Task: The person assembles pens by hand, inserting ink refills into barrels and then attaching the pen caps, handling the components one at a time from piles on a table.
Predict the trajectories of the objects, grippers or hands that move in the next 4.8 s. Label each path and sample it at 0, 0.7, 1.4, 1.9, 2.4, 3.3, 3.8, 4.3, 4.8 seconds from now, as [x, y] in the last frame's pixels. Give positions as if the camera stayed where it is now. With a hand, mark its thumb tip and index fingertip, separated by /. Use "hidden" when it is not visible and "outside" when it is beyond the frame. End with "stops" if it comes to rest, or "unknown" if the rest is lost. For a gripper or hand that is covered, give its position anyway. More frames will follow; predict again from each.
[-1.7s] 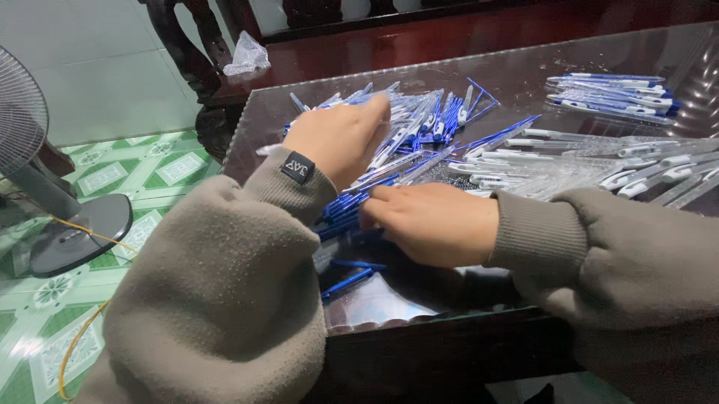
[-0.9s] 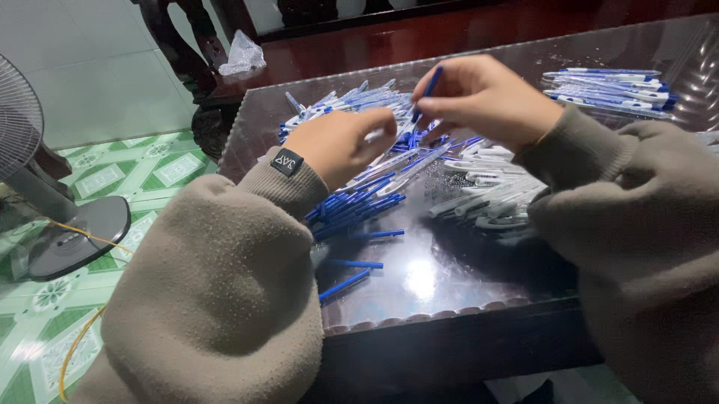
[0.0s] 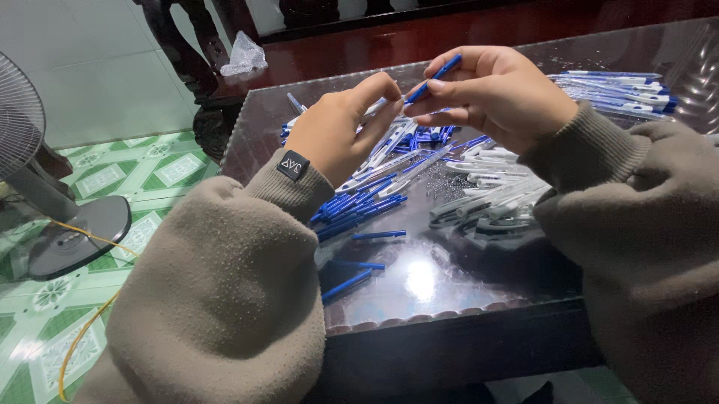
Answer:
clear pen barrel with white clip: [376, 109] [378, 103] [400, 102] [411, 107] [401, 99] [416, 106] [430, 60] [614, 86] hidden
blue tubular pen cap: [434, 79] [418, 81] [426, 91] hidden hidden hidden hidden hidden hidden
left hand: [399, 105]/[392, 112] [401, 103]/[392, 95] [409, 118]/[402, 107] [413, 120]/[399, 113] [411, 115]/[396, 104] [398, 107]/[399, 111] [419, 138]/[404, 54] [408, 134]/[387, 116] [406, 138]/[385, 126]
right hand: [431, 89]/[426, 79] [442, 58]/[437, 83] [419, 97]/[434, 89] [426, 85]/[451, 118] [431, 84]/[433, 85] [424, 79]/[452, 137] [476, 75]/[484, 84] [648, 90]/[666, 89] [610, 145]/[597, 138]

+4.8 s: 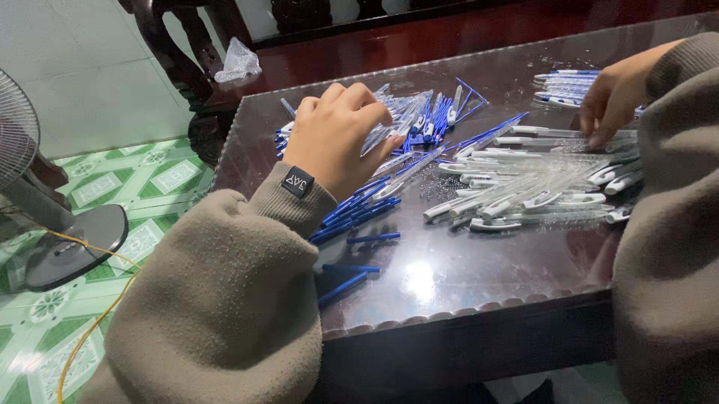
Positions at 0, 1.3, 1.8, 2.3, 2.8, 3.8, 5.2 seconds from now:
clear pen barrel with white clip: hidden [370, 108] [376, 114] [400, 120] [397, 126] [403, 119] [407, 122]
left hand: [403, 140]/[382, 128] [387, 75]/[393, 109] [397, 86]/[398, 118] [405, 131]/[387, 131] [401, 135]/[378, 139] [404, 132]/[403, 145] [417, 135]/[398, 151]
right hand: [605, 143]/[591, 136] [462, 143]/[460, 142] [461, 146]/[457, 147] [472, 110]/[474, 106] [441, 98]/[446, 98] [475, 132]/[473, 125] [474, 42]/[480, 40]

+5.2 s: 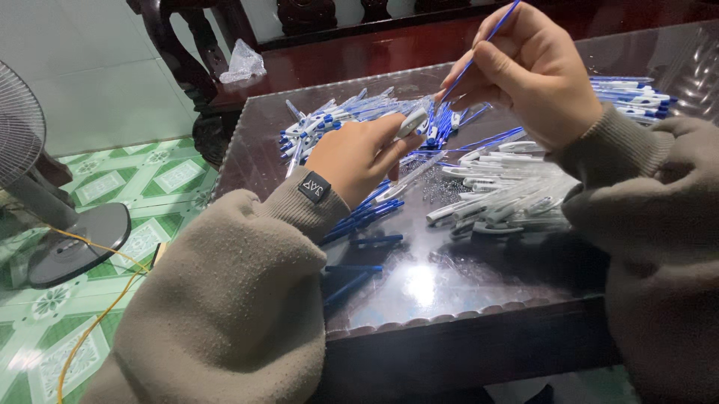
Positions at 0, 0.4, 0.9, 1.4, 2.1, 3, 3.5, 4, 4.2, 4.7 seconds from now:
clear pen barrel with white clip: [409, 125] [410, 124] [407, 124] [380, 102] [366, 98] [364, 111] [384, 124] [394, 119] [395, 120] [440, 58]
thin blue ink refill: [479, 52] [474, 54] [460, 75] [415, 64] [391, 73] [407, 92] hidden hidden hidden hidden
blue tubular pen cap: [376, 239] [376, 239] [376, 239] [376, 239] hidden [447, 59] [413, 98] hidden hidden hidden
left hand: [419, 138]/[400, 153] [418, 138]/[399, 153] [422, 133]/[420, 147] [391, 83]/[405, 119] [376, 86]/[367, 122] [394, 99]/[378, 130] [397, 129]/[400, 109] [406, 132]/[402, 94] [405, 132]/[400, 92] [428, 142]/[398, 53]
right hand: [476, 47]/[482, 45] [469, 51]/[472, 51] [429, 109]/[425, 102] [405, 115]/[414, 72] [396, 166]/[399, 169] [455, 54]/[446, 48] [426, 93]/[407, 95] [420, 109]/[417, 105] [422, 111]/[422, 117] [502, 38]/[510, 52]

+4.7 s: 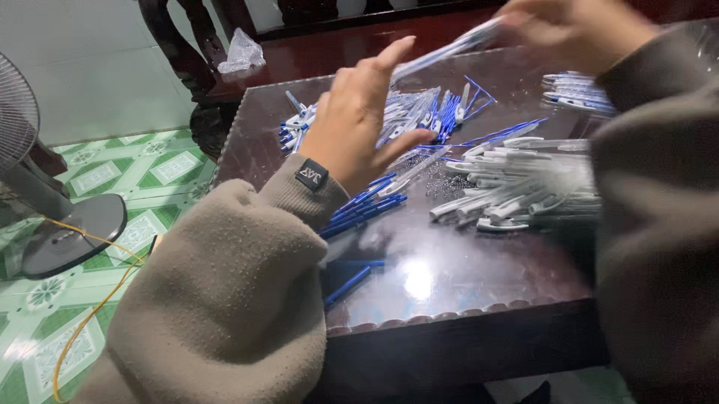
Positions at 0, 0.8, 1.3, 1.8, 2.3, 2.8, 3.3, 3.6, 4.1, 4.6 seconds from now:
clear pen barrel with white clip: [446, 52] [621, 90] hidden hidden hidden hidden hidden hidden hidden hidden
clear pen barrel with white clip: hidden hidden hidden [559, 150] [553, 117] [453, 97] [404, 139] [410, 143] [422, 114] [425, 108]
left hand: [435, 136]/[408, 44] [452, 212]/[455, 165] [445, 227]/[447, 187] [439, 210]/[437, 185] [439, 202]/[433, 180] [454, 124]/[460, 125] [395, 155]/[401, 151] [398, 158]/[406, 150] [426, 125]/[419, 133] [434, 121]/[434, 130]
right hand: [510, 32]/[517, 47] [640, 105]/[661, 92] [521, 162]/[511, 146] [523, 150]/[519, 150] [522, 89]/[504, 93] [470, 67]/[461, 55] [428, 198]/[433, 187] [418, 187]/[417, 179] [458, 66]/[451, 58] [447, 82]/[447, 70]

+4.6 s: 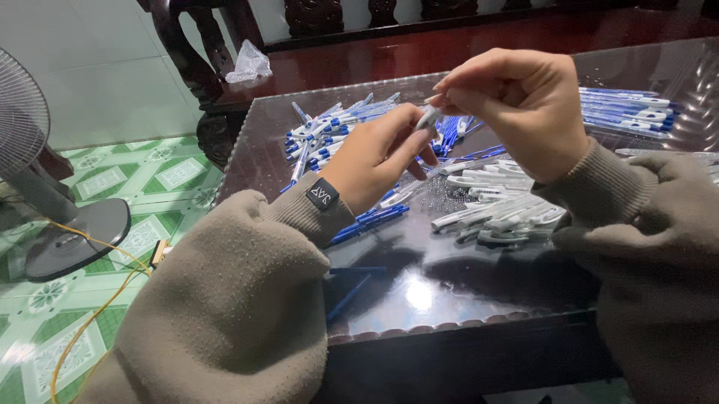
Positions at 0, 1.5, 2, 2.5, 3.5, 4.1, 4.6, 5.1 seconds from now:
clear pen barrel with white clip: [424, 121] [404, 161] [401, 138] [401, 134] [400, 135] stops
thin blue ink refill: hidden [474, 159] [472, 94] [455, 115] [477, 112] [472, 111] [472, 111] [440, 123]
left hand: [432, 133]/[432, 142] [428, 164]/[427, 171] [423, 136]/[418, 149] [422, 131]/[417, 143] [420, 133]/[413, 146] [421, 132]/[415, 146] [420, 133]/[414, 148] [418, 137]/[415, 151]
right hand: [445, 97]/[445, 86] [485, 157]/[483, 150] [483, 100]/[468, 85] [465, 118]/[450, 116] [458, 122]/[449, 119] [462, 119]/[454, 117] [461, 118]/[452, 117] [455, 119]/[441, 120]

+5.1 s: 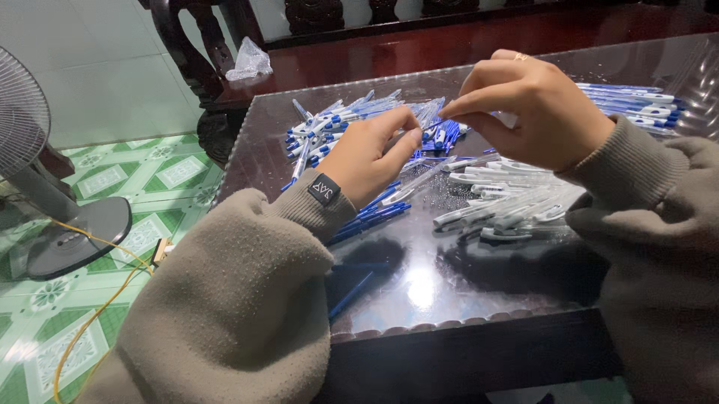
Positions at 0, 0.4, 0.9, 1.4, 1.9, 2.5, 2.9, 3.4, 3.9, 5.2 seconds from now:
clear pen barrel with white clip: [399, 137] [398, 141] [384, 103] [389, 100] [390, 98] [393, 115] [396, 121] [413, 114] [412, 118] [622, 82]
thin blue ink refill: [440, 120] [435, 127] [426, 77] [421, 85] [409, 96] [431, 101] hidden hidden hidden hidden
blue tubular pen cap: hidden hidden hidden hidden [482, 54] [465, 70] [446, 104] [440, 106] [446, 105] hidden
left hand: [418, 134]/[415, 148] [433, 135]/[417, 152] [399, 101]/[397, 126] [395, 102]/[388, 127] [395, 104]/[382, 131] [416, 109]/[397, 135] [418, 113]/[407, 135] [418, 128]/[430, 106] [423, 131]/[397, 122] [416, 137]/[394, 117]
right hand: [456, 115]/[441, 116] [433, 138]/[436, 114] [427, 134]/[431, 101] [396, 219]/[396, 212] [477, 58]/[467, 54] [469, 67]/[456, 68] [436, 115]/[428, 105] [438, 120]/[450, 105] [449, 106]/[444, 101] [642, 75]/[652, 78]

